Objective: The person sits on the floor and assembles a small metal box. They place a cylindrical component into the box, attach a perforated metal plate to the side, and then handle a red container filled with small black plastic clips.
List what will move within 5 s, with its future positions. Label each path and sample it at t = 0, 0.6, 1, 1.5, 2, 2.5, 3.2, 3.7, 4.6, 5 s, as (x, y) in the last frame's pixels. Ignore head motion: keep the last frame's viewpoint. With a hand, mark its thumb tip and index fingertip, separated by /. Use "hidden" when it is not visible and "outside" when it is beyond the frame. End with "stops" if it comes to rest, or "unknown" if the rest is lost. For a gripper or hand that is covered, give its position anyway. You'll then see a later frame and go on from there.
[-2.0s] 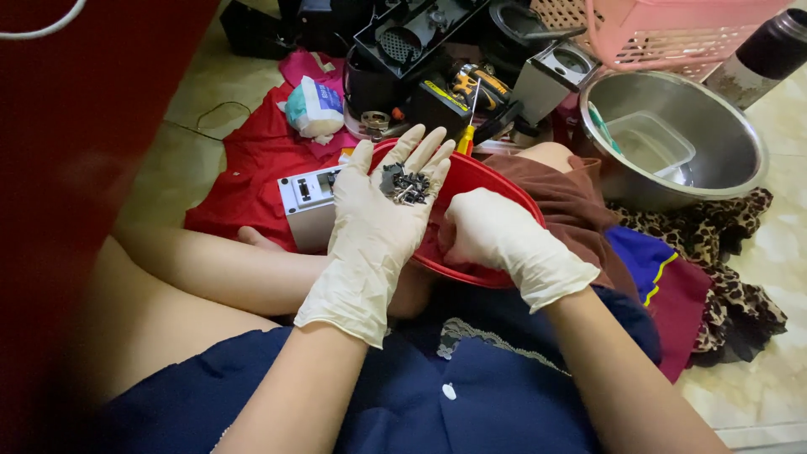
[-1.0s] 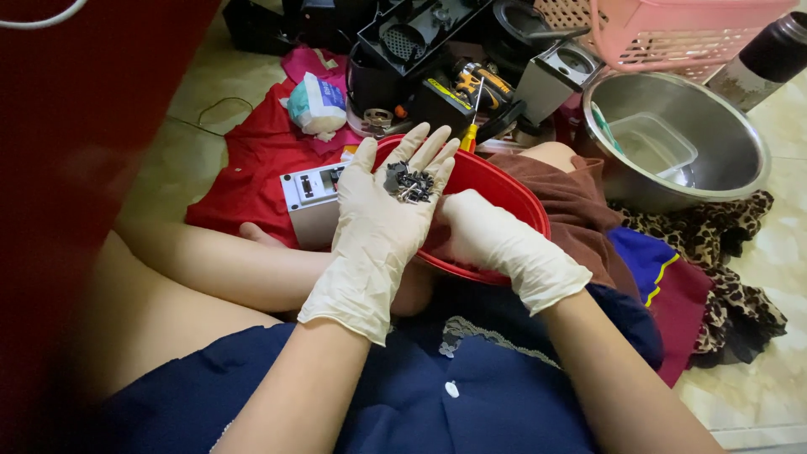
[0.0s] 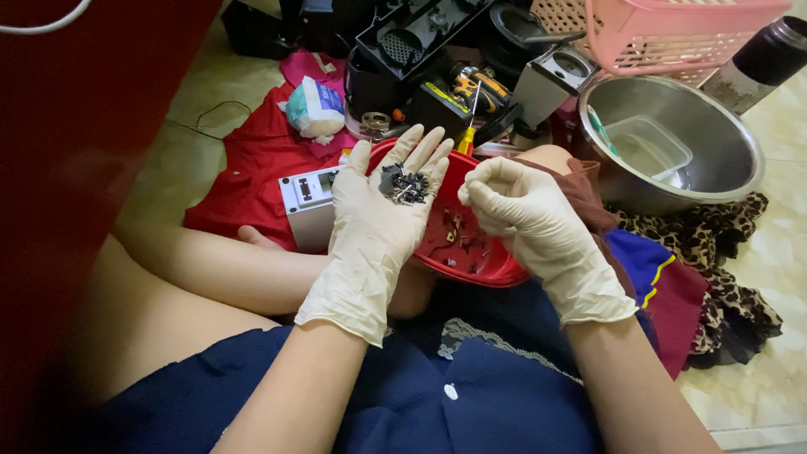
handful of small black screws and clips: (405, 185) (405, 186) (407, 190) (416, 193) (409, 189) (409, 191) (410, 190) (415, 190) (426, 183) (417, 184)
left hand: (364, 141)/(415, 127) (363, 145)/(415, 127) (366, 146)/(419, 131) (378, 147)/(427, 134) (370, 144)/(419, 130) (371, 143)/(420, 130) (372, 143)/(421, 130) (373, 151)/(424, 128) (350, 142)/(430, 122) (343, 147)/(420, 129)
right hand: (466, 186)/(464, 181) (502, 174)/(480, 175) (526, 151)/(520, 138) (507, 161)/(495, 154) (486, 190)/(484, 189) (470, 233)/(463, 229) (494, 211)/(474, 207) (479, 171)/(471, 165) (456, 178)/(438, 163) (441, 211)/(438, 201)

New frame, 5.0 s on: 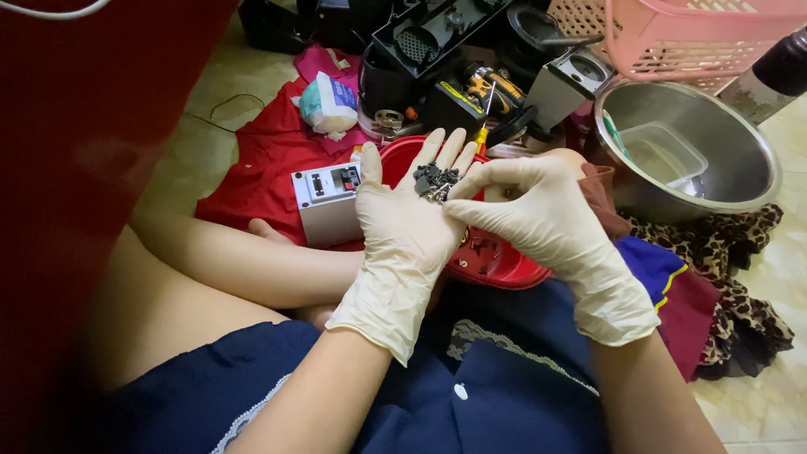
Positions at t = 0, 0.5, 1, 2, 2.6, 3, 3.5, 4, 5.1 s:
red oval plastic container: (482, 248) (482, 248) (482, 248) (482, 248) (482, 248) (482, 248) (482, 248) (482, 248) (437, 173)
handful of small black screws and clips: (435, 183) (434, 183) (435, 188) (434, 193) (435, 193) (434, 192) (442, 199) (474, 246) hidden
small silver screw: hidden hidden (457, 194) (510, 170) (505, 171) (506, 170) hidden hidden hidden
left hand: (363, 143)/(440, 128) (366, 146)/(438, 130) (357, 148)/(440, 129) (359, 149)/(440, 130) (358, 149)/(440, 130) (360, 148)/(438, 128) (396, 146)/(457, 140) (430, 139)/(426, 171) (356, 139)/(350, 137)
right hand: (461, 210)/(458, 201) (450, 220)/(446, 212) (468, 206)/(464, 194) (516, 176)/(497, 162) (513, 180)/(498, 172) (514, 178)/(496, 167) (535, 153)/(524, 158) (509, 161)/(511, 170) (492, 141)/(497, 144)

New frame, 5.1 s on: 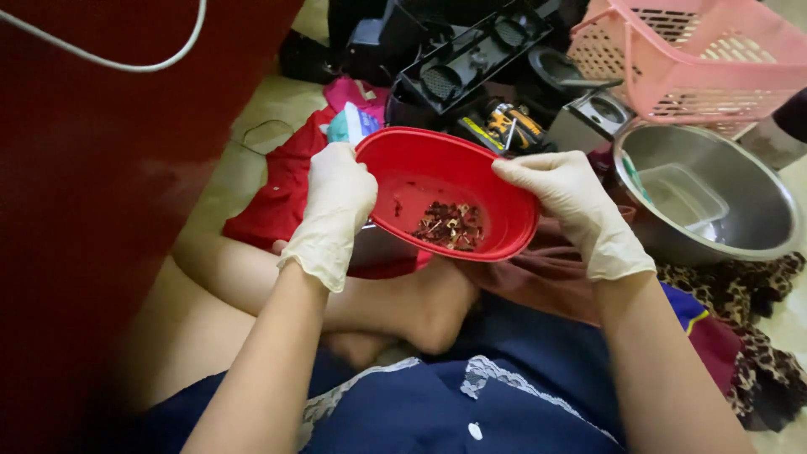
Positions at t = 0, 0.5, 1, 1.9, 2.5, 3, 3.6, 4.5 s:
red oval plastic container: (444, 194) (315, 123) (265, 134) (262, 150) stops
silver speaker box housing: (376, 246) (376, 246) (376, 246) (354, 224) (347, 184) (358, 211) (381, 223) (384, 226)
perforated front panel with speaker driver: hidden hidden hidden hidden (377, 211) (392, 186) (426, 208) (435, 206)
left hand: (364, 159)/(358, 157) (303, 138)/(299, 139) (283, 158)/(271, 162) (357, 243)/(346, 205) (357, 182)/(354, 169) (330, 201)/(345, 200) (362, 213)/(371, 213) (368, 229)/(379, 217)
right hand: (496, 163)/(501, 165) (490, 184)/(476, 186) (482, 180)/(465, 183) (419, 194)/(422, 199) (379, 192)/(393, 198) (406, 157)/(411, 170) (402, 200)/(405, 196) (423, 220)/(417, 193)

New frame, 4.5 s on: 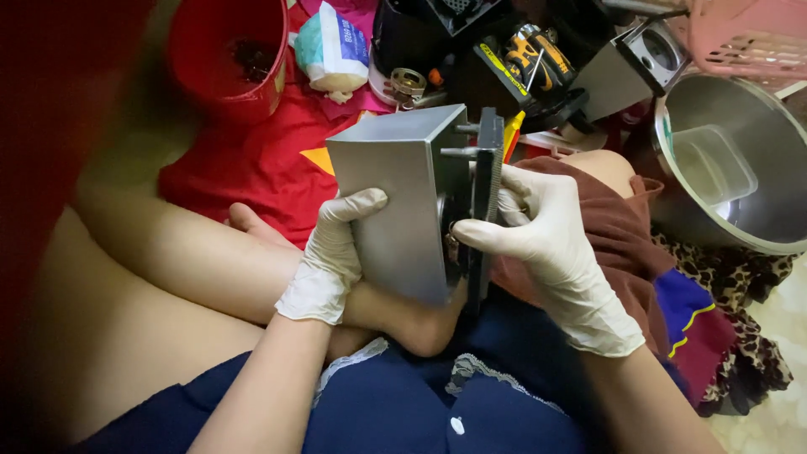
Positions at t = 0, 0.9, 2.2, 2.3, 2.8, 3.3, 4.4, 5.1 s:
silver speaker box housing: (397, 202) (371, 170) (371, 175) (373, 179) (376, 196) (381, 191) (379, 189) (425, 183)
perforated front panel with speaker driver: (483, 206) (560, 161) (513, 157) (504, 158) (453, 172) (453, 180) (457, 166) (587, 141)
left hand: (374, 200)/(388, 180) (299, 166)/(320, 160) (320, 178)/(330, 172) (330, 178)/(343, 172) (354, 183)/(378, 168) (355, 183)/(374, 168) (356, 172)/(372, 160) (383, 143)/(404, 148)
right hand: (466, 230)/(456, 178) (637, 111)/(594, 113) (537, 136)/(520, 148) (513, 139)/(498, 163) (426, 178)/(435, 151) (428, 192)/(438, 164) (427, 171)/(451, 156) (670, 100)/(619, 82)

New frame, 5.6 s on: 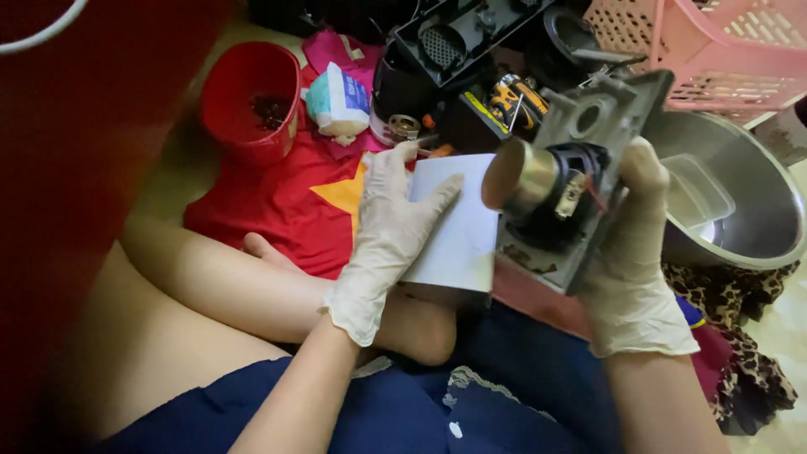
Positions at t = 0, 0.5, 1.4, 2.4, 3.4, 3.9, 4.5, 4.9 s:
silver speaker box housing: (448, 227) (444, 246) (444, 246) (412, 204) (411, 197) (405, 198) (428, 164) (440, 164)
perforated front panel with speaker driver: (577, 179) (514, 183) (519, 177) (505, 184) (467, 198) (457, 200) (492, 180) (505, 184)
left hand: (451, 182)/(412, 149) (473, 151)/(458, 150) (485, 205)/(466, 164) (408, 170)/(395, 175) (422, 159)/(394, 165) (422, 158)/(390, 158) (349, 125)/(362, 171) (379, 160)/(396, 172)
right hand: (626, 152)/(595, 129) (510, 134)/(538, 182) (539, 131)/(533, 155) (502, 138)/(522, 180) (433, 163)/(483, 194) (437, 170)/(480, 199) (492, 141)/(479, 175) (513, 140)/(483, 151)

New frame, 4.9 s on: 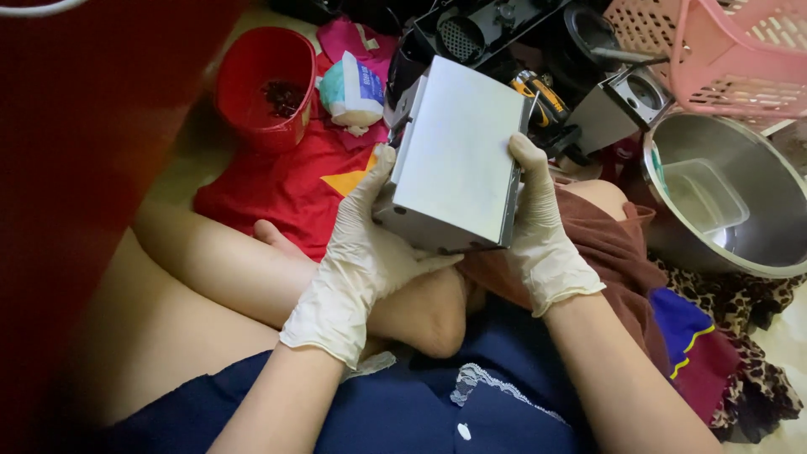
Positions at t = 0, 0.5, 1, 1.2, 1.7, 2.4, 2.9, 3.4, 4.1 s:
silver speaker box housing: (451, 158) (449, 147) (413, 141) (418, 147) (417, 146) (416, 169) (410, 204) (400, 209) (419, 208)
perforated front panel with speaker driver: (516, 179) (515, 168) hidden hidden hidden (476, 150) (474, 195) (481, 201) (482, 200)
left hand: (392, 151)/(409, 165) (392, 167)/(403, 167) (390, 195)/(384, 181) (392, 209)/(386, 190) (395, 204)/(388, 189) (405, 182)/(381, 150) (408, 248)/(406, 166) (401, 267)/(390, 173) (417, 270)/(408, 160)
right hand: (525, 135)/(495, 147) (531, 115)/(488, 168) (411, 218)/(429, 217) (393, 223)/(426, 226) (412, 222)/(438, 219) (396, 247)/(469, 229) (465, 218)/(459, 130) (469, 225)/(454, 142) (464, 233)/(454, 142)

